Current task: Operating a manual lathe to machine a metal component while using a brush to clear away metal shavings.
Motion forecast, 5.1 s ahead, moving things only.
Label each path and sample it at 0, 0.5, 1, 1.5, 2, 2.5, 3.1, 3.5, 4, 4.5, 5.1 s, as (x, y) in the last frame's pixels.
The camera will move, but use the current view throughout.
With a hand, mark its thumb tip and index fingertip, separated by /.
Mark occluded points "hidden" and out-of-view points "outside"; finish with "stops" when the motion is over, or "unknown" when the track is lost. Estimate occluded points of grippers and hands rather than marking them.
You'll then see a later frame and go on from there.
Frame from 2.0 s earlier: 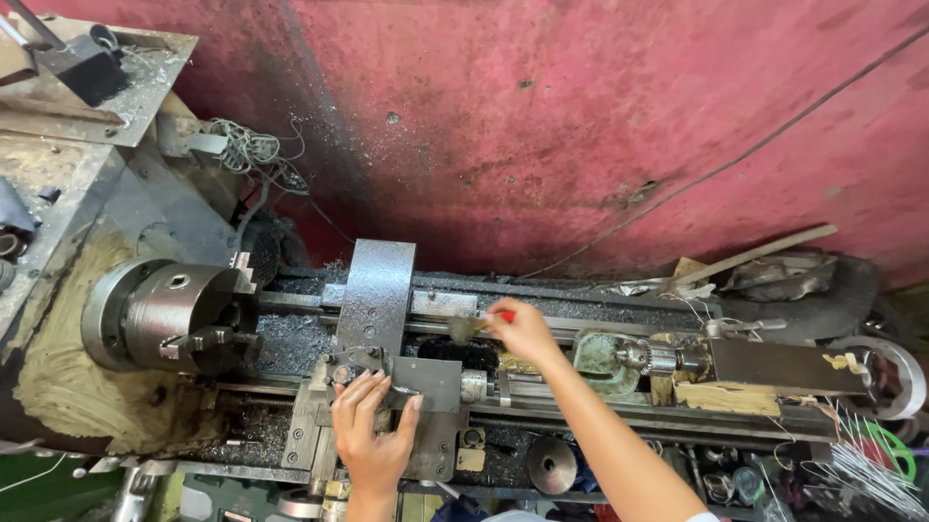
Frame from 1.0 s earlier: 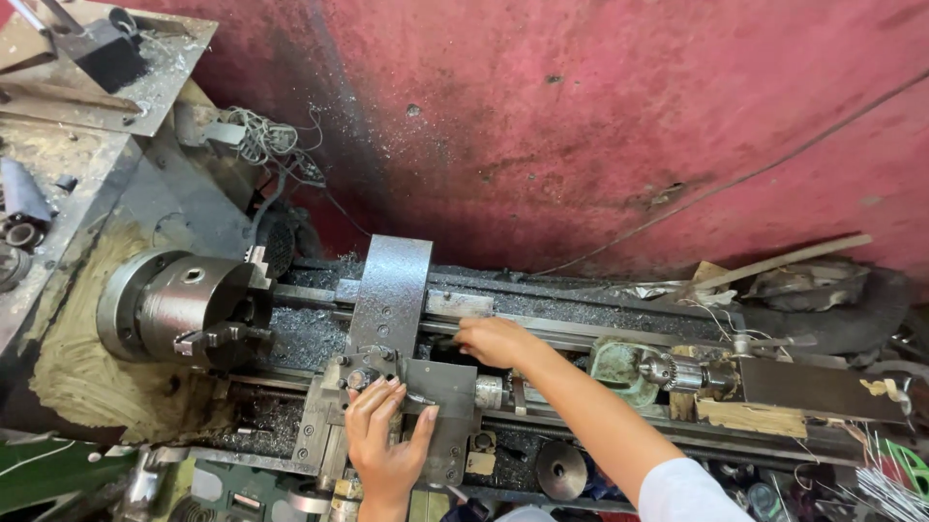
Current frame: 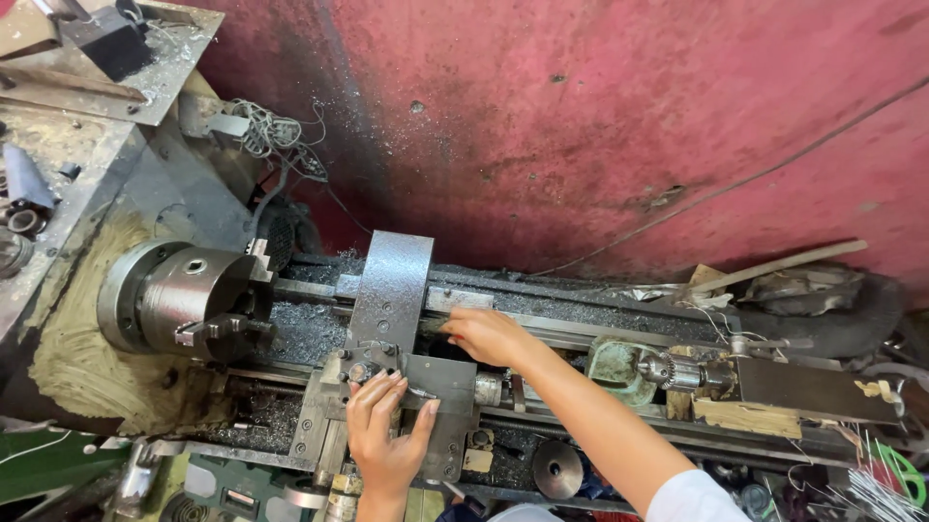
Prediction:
paintbrush with red-tipped wooden handle: (444, 331) (449, 313) (462, 311) (506, 328) (518, 309) (481, 301) (418, 310) (415, 311) (437, 251) (428, 264) (414, 309)
right hand: (453, 340)/(442, 331) (459, 329)/(447, 314) (467, 307)/(464, 302) (515, 325)/(510, 321) (529, 307)/(523, 307) (493, 298)/(495, 293) (415, 297)/(421, 298) (410, 301)/(418, 303) (442, 244)/(446, 243) (433, 249)/(437, 244) (413, 293)/(419, 291)

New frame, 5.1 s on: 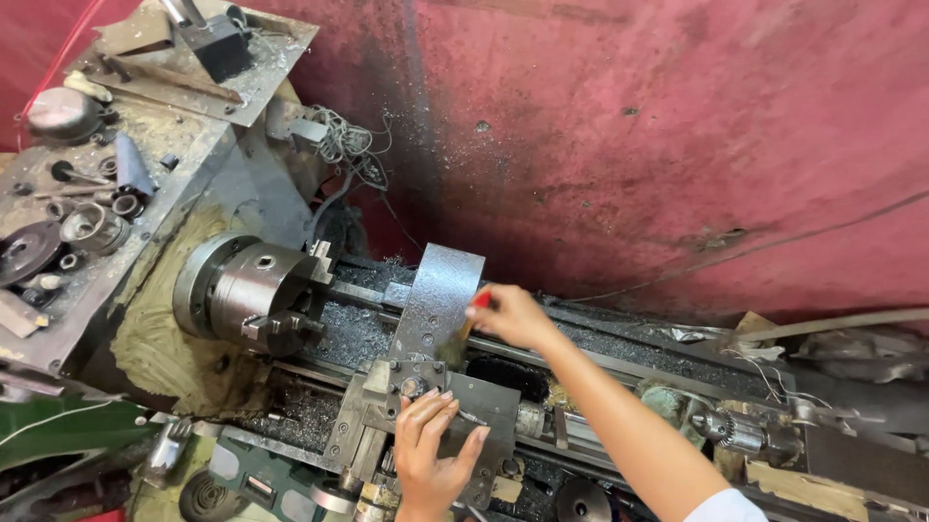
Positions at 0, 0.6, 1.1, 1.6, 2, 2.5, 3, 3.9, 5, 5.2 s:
paintbrush with red-tipped wooden handle: (466, 328) (493, 252) (457, 322) (492, 246) (447, 321) (495, 238) (442, 315) (439, 318) (437, 297) (460, 260)
right hand: (467, 311)/(471, 310) (501, 245)/(503, 236) (455, 309)/(456, 308) (499, 243)/(500, 240) (446, 308)/(450, 307) (497, 242)/(500, 231) (442, 301)/(447, 300) (445, 306)/(446, 302) (445, 288)/(447, 283) (466, 257)/(468, 251)

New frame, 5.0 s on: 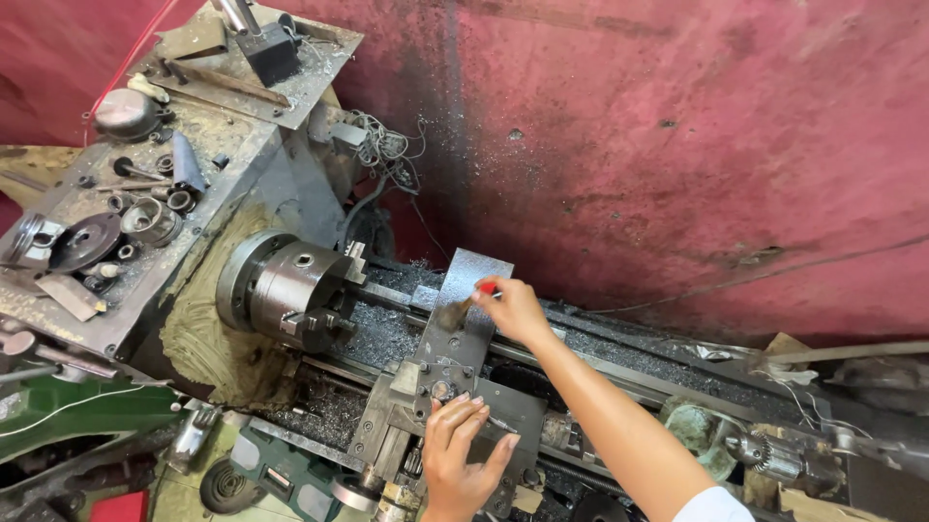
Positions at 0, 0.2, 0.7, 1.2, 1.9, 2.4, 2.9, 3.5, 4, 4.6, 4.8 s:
paintbrush with red-tipped wooden handle: (466, 303) (490, 267) (459, 318) (493, 259) (461, 286) (458, 278) (510, 263) (522, 300) (518, 345) (541, 367) (536, 400)
right hand: (474, 294)/(476, 289) (497, 264)/(499, 259) (468, 311)/(468, 304) (501, 258)/(502, 248) (476, 279)/(477, 275) (476, 273)/(472, 271) (531, 259)/(531, 259) (544, 294)/(544, 294) (534, 340)/(531, 337) (564, 369)/(559, 360) (557, 396)/(554, 390)

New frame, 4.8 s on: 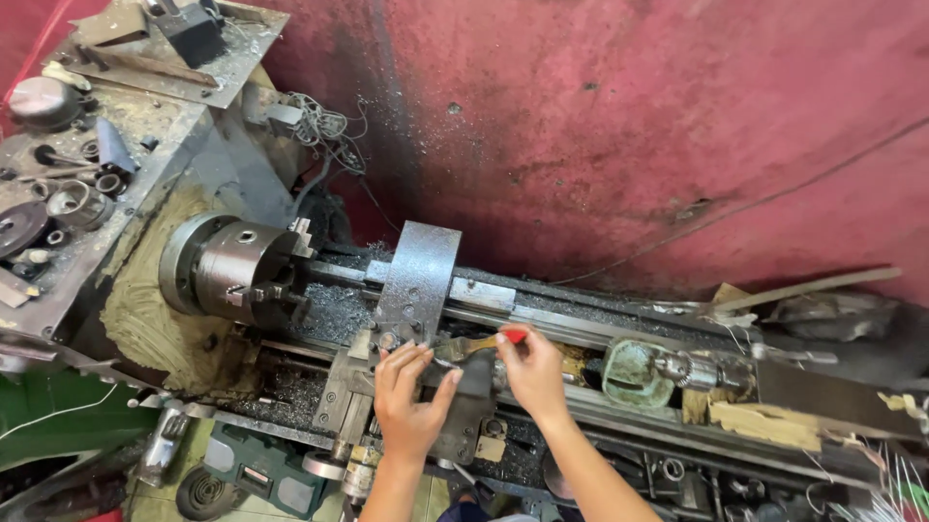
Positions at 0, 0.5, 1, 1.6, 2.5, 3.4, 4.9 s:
paintbrush with red-tipped wooden handle: (480, 344) (498, 377) (480, 389) (471, 389) (519, 398) (512, 419) (485, 368)
left hand: (458, 372)/(433, 354) (457, 373)/(434, 356) (456, 373)/(433, 358) (456, 373)/(434, 361) (456, 376)/(434, 359) (456, 377)/(434, 360) (431, 374)/(436, 361)
right hand: (499, 337)/(497, 334) (513, 376)/(511, 370) (491, 393)/(494, 380) (478, 399)/(481, 379) (527, 405)/(530, 394) (523, 428)/(523, 421) (494, 371)/(491, 364)

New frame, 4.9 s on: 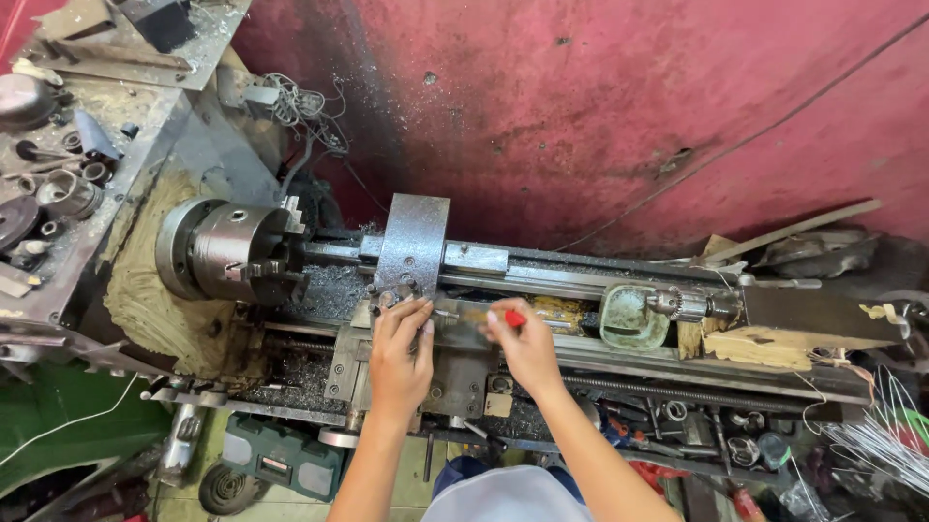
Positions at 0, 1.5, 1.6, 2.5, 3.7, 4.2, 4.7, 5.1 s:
paintbrush with red-tipped wooden handle: (482, 316) (444, 251) (420, 252) (413, 236) (427, 287) (459, 273) (455, 286) (468, 274)
left hand: (430, 321)/(433, 308) (400, 329)/(369, 303) stops
right hand: (491, 318)/(488, 312) (458, 245)/(458, 242) (433, 239)/(432, 236) (420, 218)/(420, 221) (438, 289)/(436, 284) (472, 268)/(470, 265) (468, 278)/(466, 277) (484, 272)/(480, 269)

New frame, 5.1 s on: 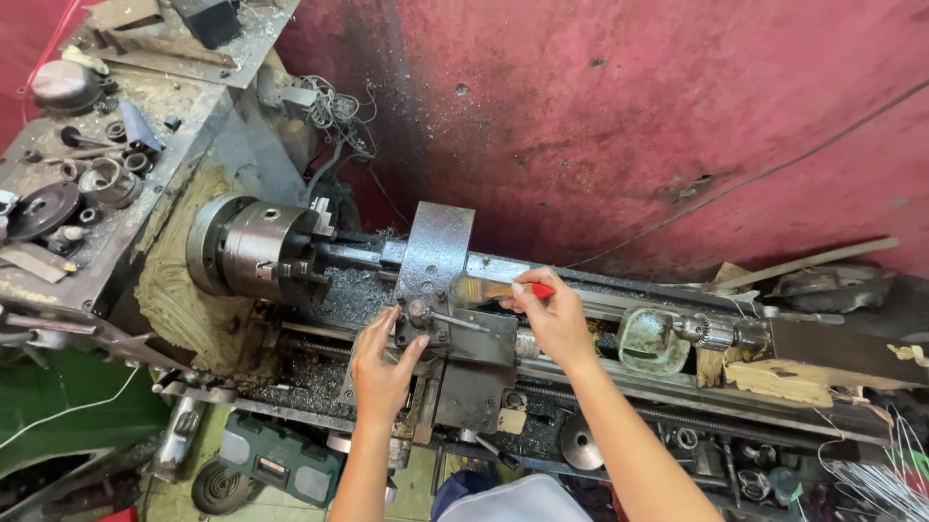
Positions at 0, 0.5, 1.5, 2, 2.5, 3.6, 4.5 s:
paintbrush with red-tipped wooden handle: (499, 290) (509, 307) (492, 340) (455, 377) (439, 373) (390, 341) (385, 280)
left hand: (425, 340)/(396, 312) (426, 340)/(398, 312) (426, 341)/(397, 312) (397, 331)/(398, 309) (388, 332)/(398, 311) (342, 352)/(371, 323) (396, 358)/(387, 335)
right hand: (516, 289)/(512, 286) (530, 307)/(527, 302) (512, 341)/(509, 337) (464, 412)/(465, 395) (440, 406)/(444, 399) (401, 360)/(399, 354) (381, 275)/(388, 272)

